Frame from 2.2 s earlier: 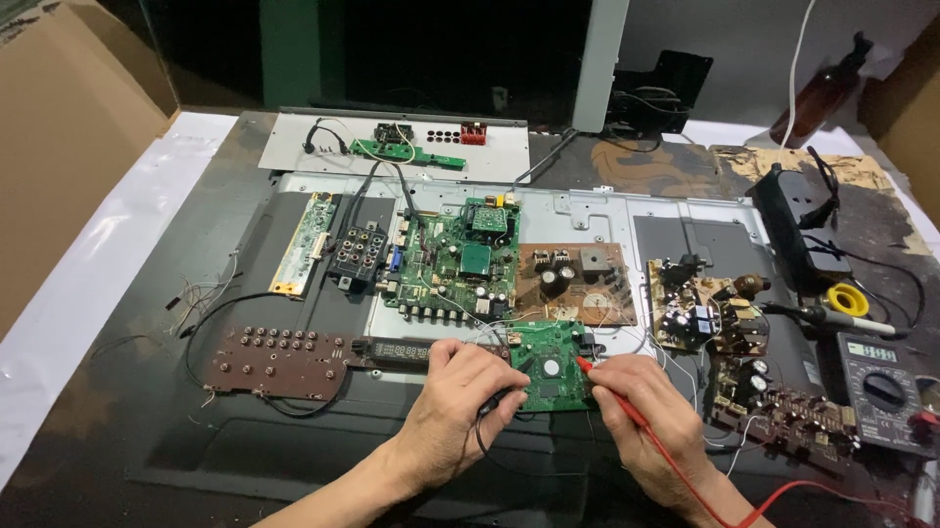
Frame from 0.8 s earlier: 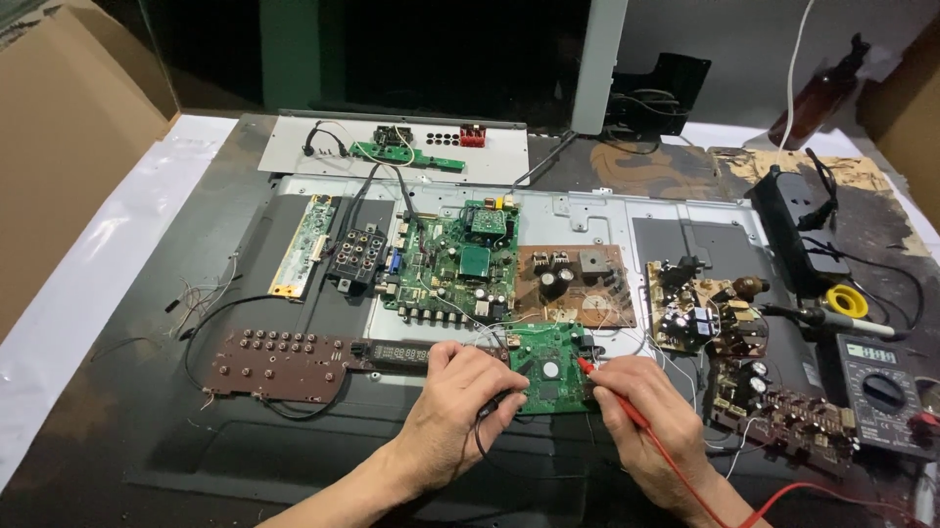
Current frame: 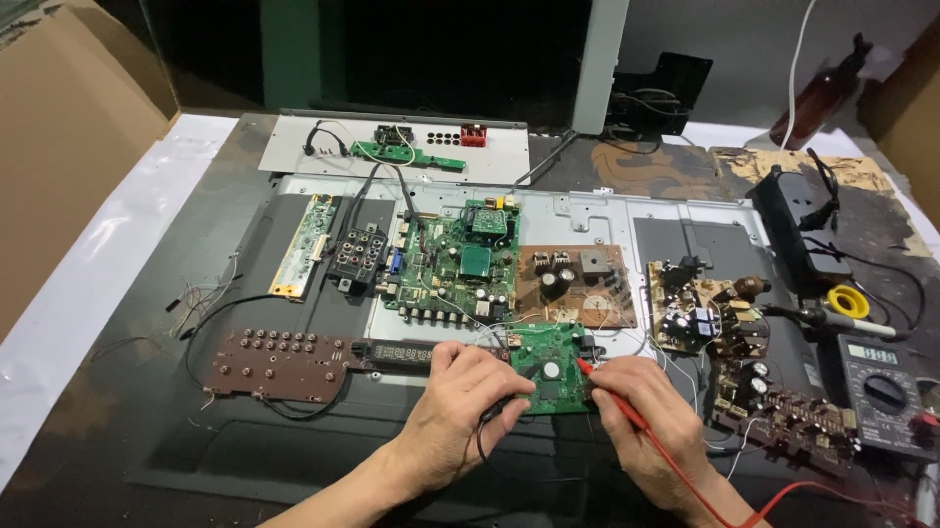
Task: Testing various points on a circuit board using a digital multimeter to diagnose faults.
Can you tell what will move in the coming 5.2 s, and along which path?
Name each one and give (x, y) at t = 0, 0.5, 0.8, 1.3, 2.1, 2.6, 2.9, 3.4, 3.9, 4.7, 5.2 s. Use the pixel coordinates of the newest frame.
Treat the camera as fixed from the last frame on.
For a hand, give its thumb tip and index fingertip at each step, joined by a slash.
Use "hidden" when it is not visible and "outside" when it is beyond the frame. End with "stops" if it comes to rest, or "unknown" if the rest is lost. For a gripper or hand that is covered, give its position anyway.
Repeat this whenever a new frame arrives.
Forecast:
red multimeter probe: (613, 396) (606, 400) (604, 399) (609, 390) (596, 386) (596, 380) (604, 376) (610, 376) stops
black multimeter probe: (495, 406) (499, 408) (499, 408) (494, 401) (488, 399) (498, 381) (484, 370) stops
left hand: (526, 399)/(530, 389) (529, 401)/(534, 390) (530, 401)/(535, 389) (522, 394)/(526, 383) (517, 393)/(521, 383) (524, 378)/(524, 364) (510, 362)/(509, 354) stops
right hand: (597, 402)/(591, 380) (590, 402)/(583, 384) (589, 403)/(580, 385) (595, 391)/(587, 375) (583, 386)/(575, 373) (584, 384)/(579, 366) (594, 377)/(584, 363) (601, 377)/(588, 361) stops

